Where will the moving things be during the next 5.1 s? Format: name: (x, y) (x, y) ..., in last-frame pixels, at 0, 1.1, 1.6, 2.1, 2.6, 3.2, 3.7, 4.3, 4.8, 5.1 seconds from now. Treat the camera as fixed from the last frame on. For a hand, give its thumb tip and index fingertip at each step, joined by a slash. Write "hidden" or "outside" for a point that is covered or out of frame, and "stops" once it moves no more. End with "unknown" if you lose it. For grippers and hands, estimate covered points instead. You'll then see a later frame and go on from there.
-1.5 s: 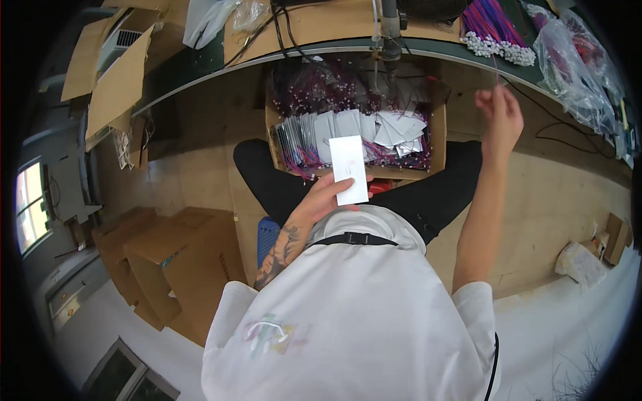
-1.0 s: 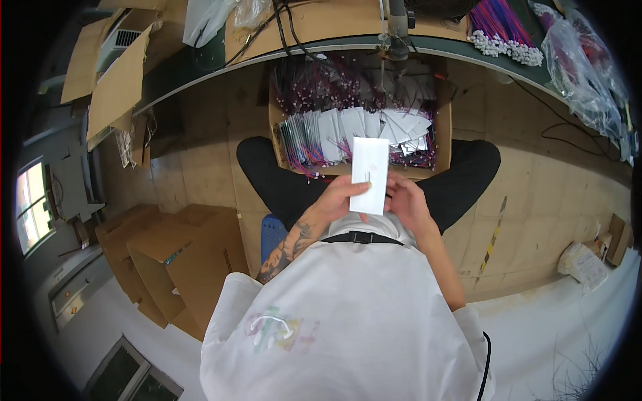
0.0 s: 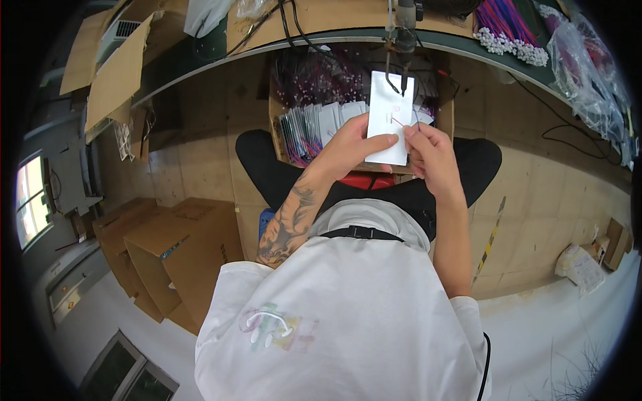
small white-backed solar panel: (389, 118) (401, 101) (403, 103) (406, 99) (406, 99) (405, 107) (377, 131) (413, 121) hidden hidden
red and blue wire lead: (401, 124) (412, 106) (412, 103) (415, 102) (416, 101) (413, 109) (387, 132) (416, 117) hidden hidden
left hand: (396, 137)/(401, 126) (410, 122)/(415, 113) (410, 124)/(415, 116) (413, 119)/(419, 110) (413, 120)/(418, 111) (411, 127)/(416, 120) (370, 151)/(370, 144) (356, 182)/(361, 174) (369, 194)/(372, 187) (379, 196)/(385, 176)
right hand: (412, 130)/(414, 149) (425, 112)/(428, 130) (423, 109)/(422, 136) (429, 104)/(430, 130) (430, 104)/(430, 131) (426, 112)/(426, 137) (391, 143)/(390, 143) (407, 137)/(409, 132) (397, 181)/(393, 170) (401, 186)/(394, 170)

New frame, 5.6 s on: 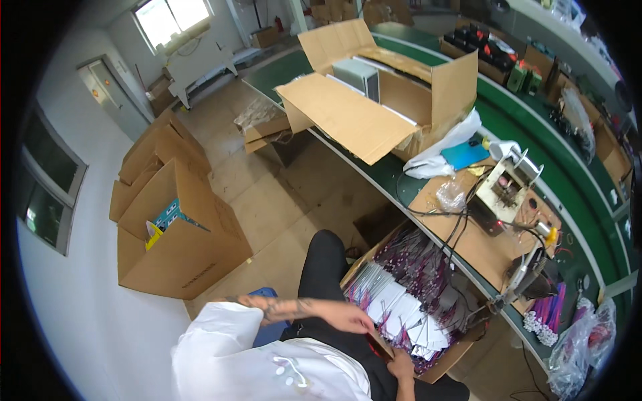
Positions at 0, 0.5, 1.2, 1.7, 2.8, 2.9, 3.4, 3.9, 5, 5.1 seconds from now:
stack of small solar panels: (369, 82) (369, 82) hidden hidden (380, 84) (379, 86) (368, 76) (365, 71) (387, 346) (388, 346)
left hand: (367, 332)/(374, 331) (374, 81)/(364, 68) (380, 81)/(372, 73) (373, 79)/(368, 71) (380, 90)/(372, 77) (378, 88)/(370, 75) (366, 76)/(355, 62) (362, 67)/(359, 58) (369, 337)/(383, 320) (376, 325)/(381, 310)
right hand: (393, 362)/(394, 349) (390, 354)/(398, 348) (401, 356)/(408, 349) (397, 356)/(403, 348) (397, 361)/(400, 351) (396, 360)/(399, 349) (399, 360)/(400, 346) (391, 341)/(395, 333) (410, 345)/(416, 337) (411, 345)/(417, 337)

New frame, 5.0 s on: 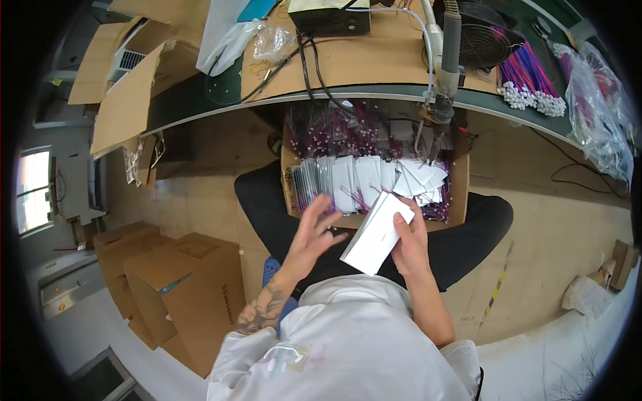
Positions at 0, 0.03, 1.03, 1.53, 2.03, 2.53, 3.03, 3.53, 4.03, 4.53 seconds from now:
stack of small solar panels: (377, 234) (378, 233) (380, 220) (380, 220) (402, 231) (411, 246) (404, 247) (405, 247) (417, 187) (433, 165)
small white-backed solar panel: hidden hidden (367, 214) (365, 213) (392, 228) (394, 237) (385, 238) (385, 236) (401, 181) (422, 162)
red and blue wire lead: hidden hidden hidden hidden (544, 162) hidden hidden hidden (432, 202) (433, 179)
left hand: (339, 250)/(344, 215) (335, 232)/(338, 204) (369, 236)/(378, 213) (370, 236)/(380, 216) (392, 256)/(409, 230) (385, 266)/(410, 238) (378, 266)/(399, 240) (380, 264)/(399, 235) (414, 212)/(412, 188) (437, 196)/(435, 173)
right hand: (397, 216)/(398, 200) (398, 215)/(400, 199) (551, 112)/(555, 101) (548, 119)/(551, 114) (551, 189)/(554, 180) (424, 258)/(424, 252) (420, 277)/(418, 268) (417, 231)/(411, 222) (439, 208)/(436, 211) (443, 187)/(444, 192)

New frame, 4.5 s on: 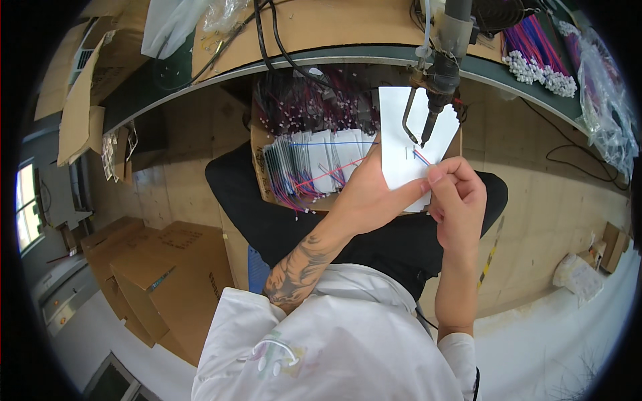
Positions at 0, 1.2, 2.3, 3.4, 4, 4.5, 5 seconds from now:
stack of small solar panels: (423, 143) (429, 142) (427, 142) (436, 138) stops
small white-backed solar panel: (409, 140) (417, 138) (416, 139) (424, 133) stops
red and blue wire lead: (423, 160) (433, 161) (429, 164) (438, 156) stops
left hand: (429, 182)/(425, 152) (433, 190)/(425, 144) (434, 189)/(423, 145) (441, 186)/(436, 139) (442, 187)/(434, 141) (441, 188)/(439, 144) (444, 189)/(440, 145)
right hand: (435, 170)/(436, 177) (446, 171)/(447, 179) (440, 174)/(441, 180) (452, 166)/(450, 172) stops

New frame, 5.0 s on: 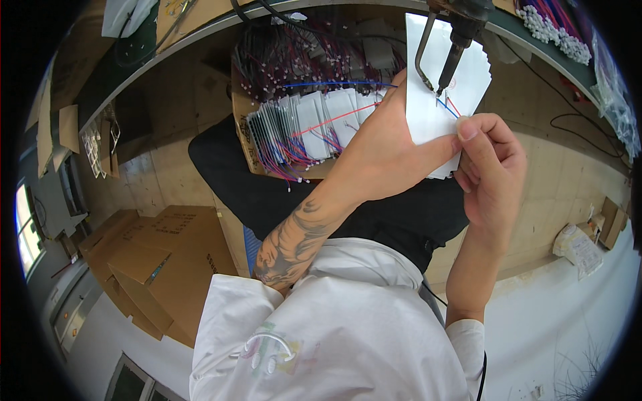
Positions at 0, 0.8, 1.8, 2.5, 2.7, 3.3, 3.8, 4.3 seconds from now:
stack of small solar panels: (447, 91) (447, 91) (404, 123) (366, 169) (358, 170) (401, 223) (391, 214) (389, 213)
small white-backed solar panel: (437, 84) (437, 85) (423, 122) (430, 99) (415, 51) hidden hidden hidden
red and blue wire lead: (452, 110) (452, 111) (436, 123) (442, 103) (418, 58) hidden hidden hidden
red and blue wire lead: (343, 116) (342, 116) (339, 133) (352, 156) (355, 161) (361, 173) (394, 160) (386, 159)
left hand: (461, 149)/(451, 99) (459, 149)/(450, 100) (421, 169)/(421, 121) (361, 211)/(366, 168) (356, 210)/(362, 171) (372, 252)/(402, 219) (370, 251)/(392, 215) (368, 253)/(386, 217)
right hand: (468, 125)/(465, 130) (467, 125)/(464, 132) (442, 140)/(447, 140) (439, 109)/(444, 103) (407, 63)/(413, 59) (362, 170)/(354, 180) (403, 148)/(376, 151) (378, 172)/(364, 167)

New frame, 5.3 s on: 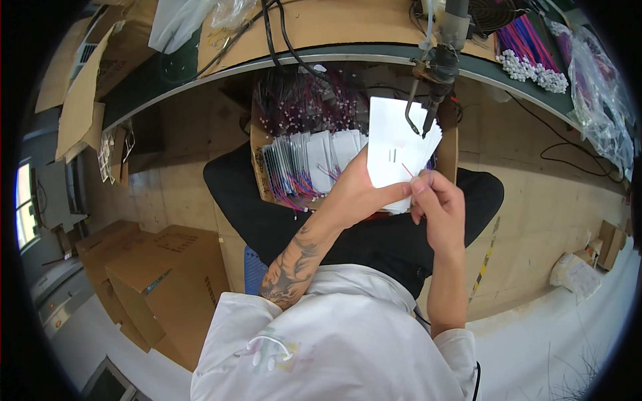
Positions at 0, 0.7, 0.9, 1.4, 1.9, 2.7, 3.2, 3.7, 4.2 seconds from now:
stack of small solar panels: (400, 148) (429, 133) (430, 129) (431, 128) (427, 133) (434, 129) stops
red and blue wire lead: (411, 174) (437, 152) (437, 147) (437, 148) (439, 156) (435, 146) stops
left hand: (411, 187)/(409, 153) (443, 183)/(438, 142) (440, 179)/(440, 139) (442, 180)/(440, 138) (443, 182)/(439, 143) (446, 179)/(439, 133) stops
right hand: (419, 182)/(414, 197) (446, 160)/(440, 181) (447, 156)/(442, 178) (450, 156)/(442, 175) (454, 158)/(443, 181) (445, 161)/(445, 182) (444, 163)/(444, 183) (447, 160)/(446, 183) (448, 155)/(448, 181)

